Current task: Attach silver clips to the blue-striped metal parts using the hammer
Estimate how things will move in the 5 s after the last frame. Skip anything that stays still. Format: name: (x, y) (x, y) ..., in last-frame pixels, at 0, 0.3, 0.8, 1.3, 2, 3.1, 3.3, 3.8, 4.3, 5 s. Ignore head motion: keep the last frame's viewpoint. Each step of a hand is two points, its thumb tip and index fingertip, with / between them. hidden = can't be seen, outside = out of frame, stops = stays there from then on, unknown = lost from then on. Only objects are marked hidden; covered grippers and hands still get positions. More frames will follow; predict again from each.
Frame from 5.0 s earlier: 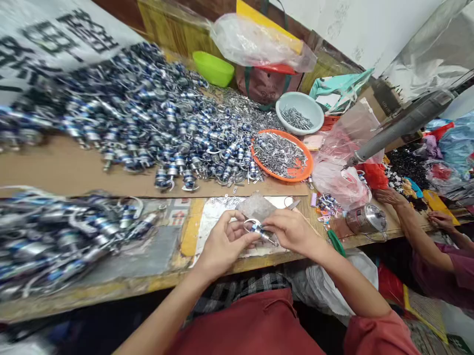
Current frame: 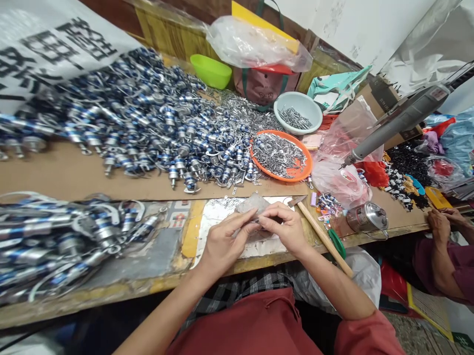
wooden-handled hammer: (318, 230) (318, 230) (318, 230) (318, 230) (318, 230) (318, 230) (318, 230) (318, 230) (300, 225) (314, 224)
blue-striped metal part: (253, 222) (255, 222) (259, 227) (259, 230) (258, 231) (257, 232) (253, 231) (260, 234) stops
left hand: (254, 223)/(260, 210) (254, 224)/(260, 210) (257, 221)/(258, 219) (258, 223)/(259, 227) (262, 228)/(250, 201) (259, 232)/(250, 204) (258, 233)/(254, 209) (257, 233)/(260, 228) (258, 232)/(241, 224) (259, 232)/(253, 225)
right hand: (260, 220)/(259, 223) (263, 219)/(261, 220) (266, 241)/(256, 234) (267, 235)/(258, 233) (290, 176)/(284, 174) (271, 199)/(270, 202) (259, 228)/(262, 232) (281, 215)/(283, 226) (303, 232)/(291, 214) (312, 228)/(309, 217)

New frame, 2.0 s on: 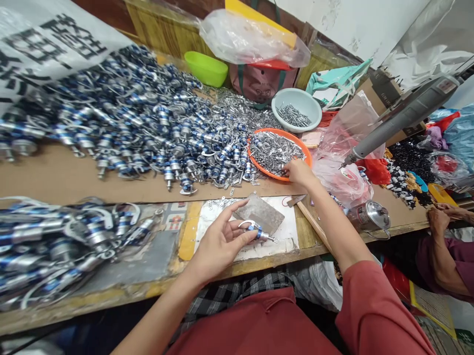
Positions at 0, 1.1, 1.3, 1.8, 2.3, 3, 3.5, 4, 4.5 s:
wooden-handled hammer: (315, 226) (315, 226) (315, 226) (315, 226) (298, 227) (313, 225) (318, 236) stops
left hand: (259, 230)/(247, 202) (256, 234)/(247, 205) (255, 235)/(251, 209) (254, 235)/(258, 229) (255, 234)/(238, 225) (256, 234)/(250, 227) (250, 230)/(250, 231) (250, 231)/(251, 233) (252, 230)/(253, 230)
right hand: (289, 174)/(282, 173) (268, 199)/(268, 203) (257, 230)/(259, 233) (279, 215)/(281, 226) (302, 233)/(289, 215) (312, 227)/(309, 217) (250, 148)/(263, 140) (261, 161)/(268, 163) (278, 169)/(276, 165)

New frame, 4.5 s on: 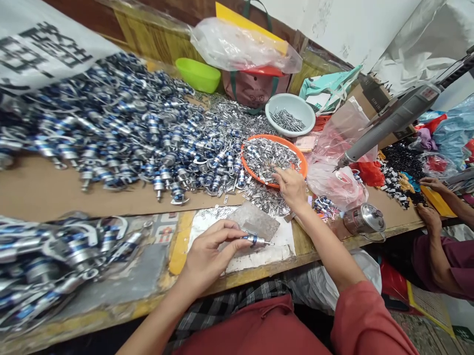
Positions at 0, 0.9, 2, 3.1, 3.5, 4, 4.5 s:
left hand: (246, 239)/(248, 239) (250, 241)/(251, 242) (249, 242)/(249, 246) (249, 244)/(245, 229) (251, 242)/(237, 227) (250, 242)/(231, 226) (249, 242)/(231, 226)
right hand: (273, 175)/(271, 171) (257, 224)/(248, 208) (266, 254)/(255, 251) (272, 182)/(267, 179) (275, 199)/(272, 194) (283, 196)/(277, 196) (251, 236)/(248, 238)

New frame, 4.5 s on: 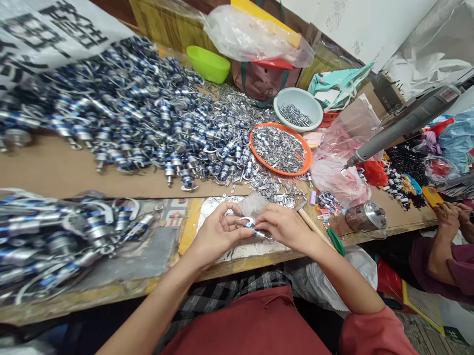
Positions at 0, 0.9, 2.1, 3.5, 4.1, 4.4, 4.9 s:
wooden-handled hammer: (315, 229) (313, 220) (335, 246) stops
left hand: (258, 229)/(240, 214) (259, 230)/(239, 215) (256, 228)/(256, 230) (260, 236)/(261, 239) (263, 240)/(254, 217) (262, 234)/(249, 208) (261, 236)/(248, 209)
right hand: (259, 225)/(256, 226) (312, 228)/(305, 211) (284, 200)/(274, 200) (274, 241)/(260, 245) (270, 232)/(265, 231) (284, 195)/(279, 198) (285, 200)/(278, 200)

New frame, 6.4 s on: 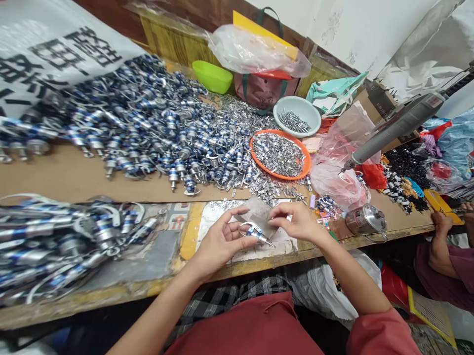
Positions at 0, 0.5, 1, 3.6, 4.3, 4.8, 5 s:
wooden-handled hammer: (329, 246) (329, 246) (314, 233) (323, 243) stops
blue-striped metal part: (256, 233) (253, 233) (254, 233) (44, 171) stops
blue-striped metal part: (190, 186) (190, 186) (190, 186) (212, 193) (257, 226) stops
left hand: (260, 238)/(249, 212) (261, 239)/(250, 212) (261, 238)/(250, 212) (219, 202)/(216, 186) (256, 229)/(258, 222) (254, 224)/(248, 217) (253, 225)/(249, 203)
right hand: (271, 219)/(269, 222) (259, 228)/(255, 225) (311, 229)/(314, 218) (297, 210)/(293, 202) (294, 204)/(287, 203) (291, 201)/(283, 200) (272, 207)/(271, 204)

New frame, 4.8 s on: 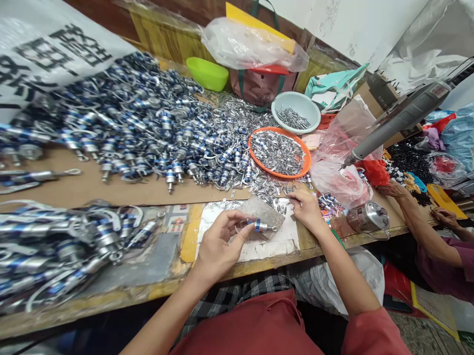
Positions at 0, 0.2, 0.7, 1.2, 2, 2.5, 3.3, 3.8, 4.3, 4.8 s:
wooden-handled hammer: (324, 243) (324, 243) (324, 243) (324, 243) (324, 243) (324, 243) (315, 231) (295, 241) (313, 236) (317, 242)
blue-striped metal part: (258, 226) (259, 225) (256, 228) (257, 230) stops
left hand: (253, 225)/(247, 218) (253, 226)/(247, 203) (252, 226)/(254, 218) (253, 226)/(256, 228) (260, 235)/(250, 209) (258, 234)/(247, 206) (259, 234)/(247, 206) (260, 234)/(245, 206) (259, 234)/(252, 232) (258, 234)/(259, 234)
right hand: (291, 199)/(283, 198) (271, 206)/(270, 203) (259, 225)/(260, 212) (270, 235)/(257, 235) (272, 195)/(276, 186) (266, 227)/(262, 232) (311, 230)/(313, 221) (296, 240)/(274, 225) (312, 234)/(307, 226) (290, 202)/(282, 204)

